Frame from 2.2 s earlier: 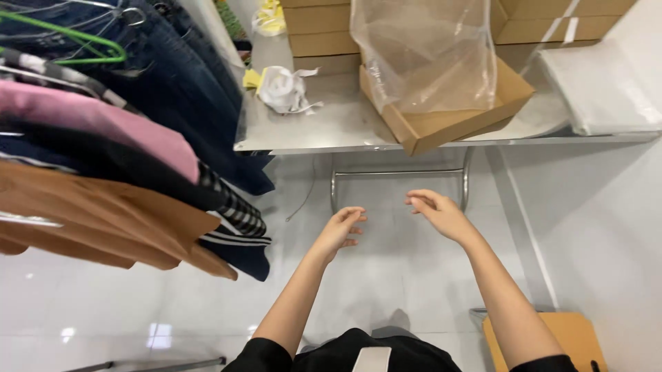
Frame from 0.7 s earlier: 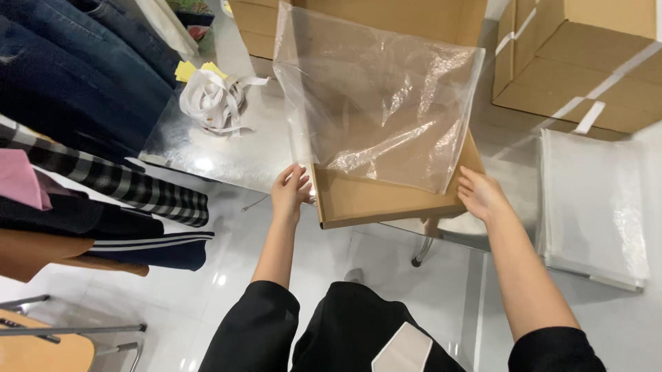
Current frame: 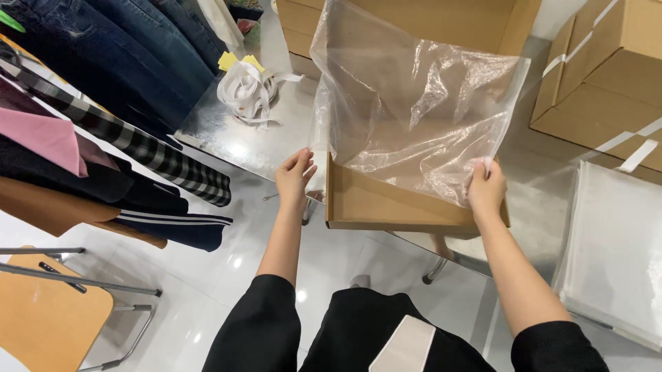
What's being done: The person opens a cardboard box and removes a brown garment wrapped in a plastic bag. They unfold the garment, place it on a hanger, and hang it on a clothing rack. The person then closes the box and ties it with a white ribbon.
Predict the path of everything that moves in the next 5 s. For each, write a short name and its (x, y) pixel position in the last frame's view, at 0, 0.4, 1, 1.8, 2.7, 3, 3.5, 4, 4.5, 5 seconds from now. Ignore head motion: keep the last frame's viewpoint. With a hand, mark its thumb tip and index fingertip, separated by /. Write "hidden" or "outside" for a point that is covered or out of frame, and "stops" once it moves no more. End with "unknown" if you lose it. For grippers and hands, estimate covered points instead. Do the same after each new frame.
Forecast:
clear plastic bag: (414, 109) (436, 121) (423, 176) (414, 196) (412, 206) (417, 198) (407, 207) (416, 194) (420, 204) (422, 209)
left hand: (308, 150)/(306, 150) (292, 169)/(294, 170) (313, 188)/(317, 199) (305, 196)/(311, 205) (311, 173)/(315, 181) (297, 196)/(304, 201) (308, 166)/(307, 170) (296, 169)/(295, 168) (396, 153)/(390, 145) (397, 162)/(388, 168)
right hand: (470, 164)/(473, 161) (536, 177)/(528, 175) (527, 211)/(519, 213) (523, 207)/(518, 209) (519, 196)/(512, 197) (541, 191)/(528, 194) (503, 161)/(503, 163) (507, 130)/(503, 131) (546, 192)/(536, 197) (462, 270)/(459, 270)

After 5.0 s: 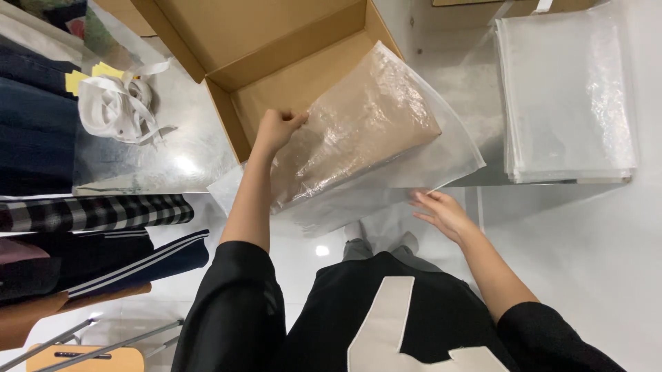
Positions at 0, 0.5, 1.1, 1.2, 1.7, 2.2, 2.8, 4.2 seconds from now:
clear plastic bag: (357, 150) (369, 132) (415, 110) (454, 102) (548, 141) (591, 105) (569, 106) (582, 93)
left hand: (307, 115)/(303, 124) (252, 80)/(258, 85) (255, 47)/(258, 75) (281, 17)/(295, 27) (512, 36)/(521, 0) (575, 23)/(590, 2) (497, 72)/(485, 72) (600, 82)/(624, 67)
right hand: (414, 194)/(414, 193) (481, 100)/(450, 108) (606, 53)/(574, 65) (653, 69)/(618, 61) (656, 181)/outside (640, 172)/(636, 170) (598, 168)/(603, 174) (566, 105)/(597, 89)

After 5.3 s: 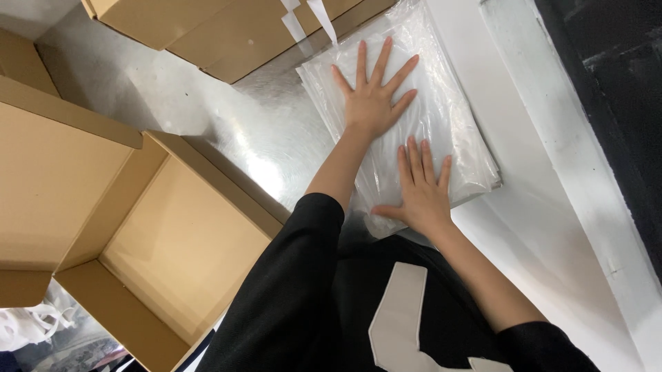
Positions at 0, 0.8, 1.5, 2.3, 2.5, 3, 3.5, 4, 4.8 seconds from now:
clear plastic bag: (403, 119) (390, 131) stops
plain cardboard box with hinged lid: (165, 238) (165, 238) (180, 239) (170, 246) (170, 246) (188, 239) (203, 245) (154, 265) (88, 296)
left hand: (417, 91)/(415, 57) (343, 89)/(338, 60) (146, 356)/(123, 363) outside/(122, 355) outside/(121, 354) outside outside/(140, 371) outside outside
right hand: (371, 213)/(404, 147) (429, 163)/(440, 141) (53, 146)/(38, 122) (126, 199)/(115, 168) (174, 256)/(161, 222) (212, 235)/(205, 217) (279, 242)/(287, 231) (238, 258)/(233, 244) (128, 292)/(119, 249)

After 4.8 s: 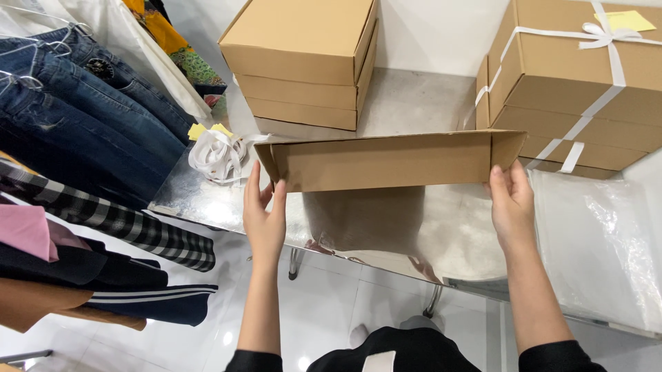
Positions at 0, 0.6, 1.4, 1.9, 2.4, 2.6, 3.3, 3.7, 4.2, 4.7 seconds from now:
plain cardboard box with hinged lid: (385, 165) (380, 145) (381, 144) (382, 141) (384, 141) (386, 141) (386, 142) (416, 173) (457, 118) (325, 53)
left hand: (282, 185)/(255, 163) (259, 157)/(258, 179) (260, 160)/(270, 156) (261, 157)/(272, 154) (264, 155)/(268, 139) (264, 155)/(270, 143) (278, 152)/(274, 127) (300, 147)/(315, 160) (326, 68)/(337, 77) (195, 42)/(206, 42)
right hand: (493, 165)/(504, 145) (501, 131)/(491, 141) (498, 133)/(487, 134) (506, 128)/(509, 146) (514, 123)/(509, 130) (513, 122)/(514, 102) (487, 135)/(501, 128) (517, 136)/(514, 135) (595, 150)/(622, 129) (389, 94)/(415, 63)

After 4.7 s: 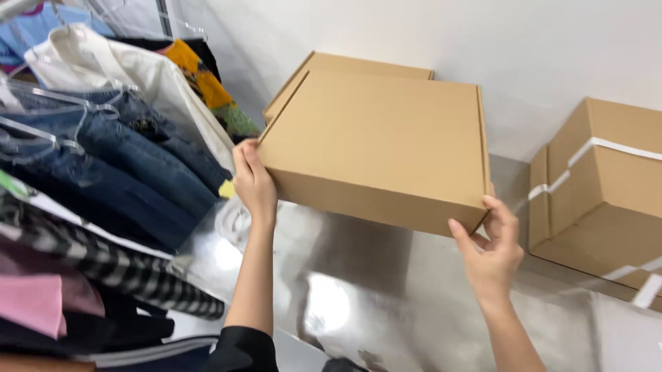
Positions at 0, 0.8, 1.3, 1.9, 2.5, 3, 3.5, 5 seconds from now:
plain cardboard box with hinged lid: (378, 145) (356, 91) (345, 84) (345, 84) (345, 84) (345, 84) (345, 84) hidden
cardboard gift box with ribbon: (615, 170) (615, 170) (615, 170) outside outside (572, 264) (448, 296) (451, 302)
white ribbon: (621, 148) (621, 148) (621, 148) outside outside (599, 259) (448, 285) (446, 296)
yellow sticky note: outside outside outside outside outside outside outside (400, 275)
left hand: (244, 145)/(255, 140) (343, 151)/(324, 124) (356, 160)/(323, 132) (567, 211)/(548, 220) (642, 218)/(587, 228) (464, 282)/(466, 292) (362, 322)/(352, 329) (398, 286)/(378, 271)
right hand: (454, 223)/(491, 198) (408, 164)/(399, 151) (449, 217)/(448, 204) outside outside outside (558, 338)/(546, 332) (424, 294)/(420, 289)

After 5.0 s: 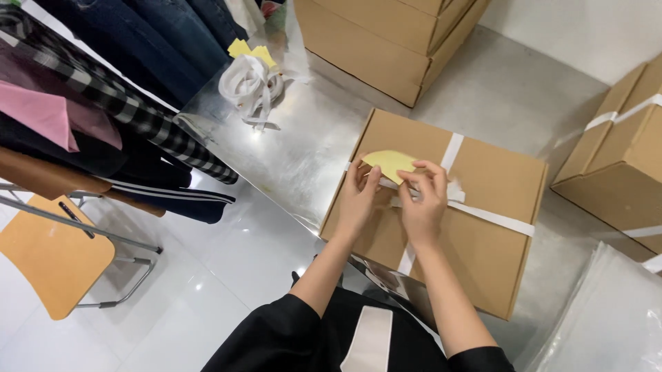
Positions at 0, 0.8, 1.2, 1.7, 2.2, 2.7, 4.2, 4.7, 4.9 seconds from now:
white ribbon: (434, 194) (434, 194) (434, 194) (434, 194) (434, 194) (428, 194) (429, 216) (436, 222) (438, 221)
yellow sticky note: (391, 164) (238, 21) (259, 27) (264, 66) (262, 56) stops
left hand: (379, 167)/(366, 151) (223, 37)/(226, 22) (239, 37)/(245, 24) (244, 77)/(247, 66) (246, 68)/(243, 52) (397, 203)/(400, 183) (359, 213)/(360, 221) (417, 259)/(399, 237) (429, 262)/(420, 259)
right hand: (404, 182)/(401, 174) (319, 124)/(327, 108) (298, 130)/(316, 105) (296, 131)/(313, 105) (308, 125)/(322, 109) (462, 187)/(472, 183) (474, 234)/(472, 233) (515, 269)/(531, 262) (500, 276)/(521, 267)

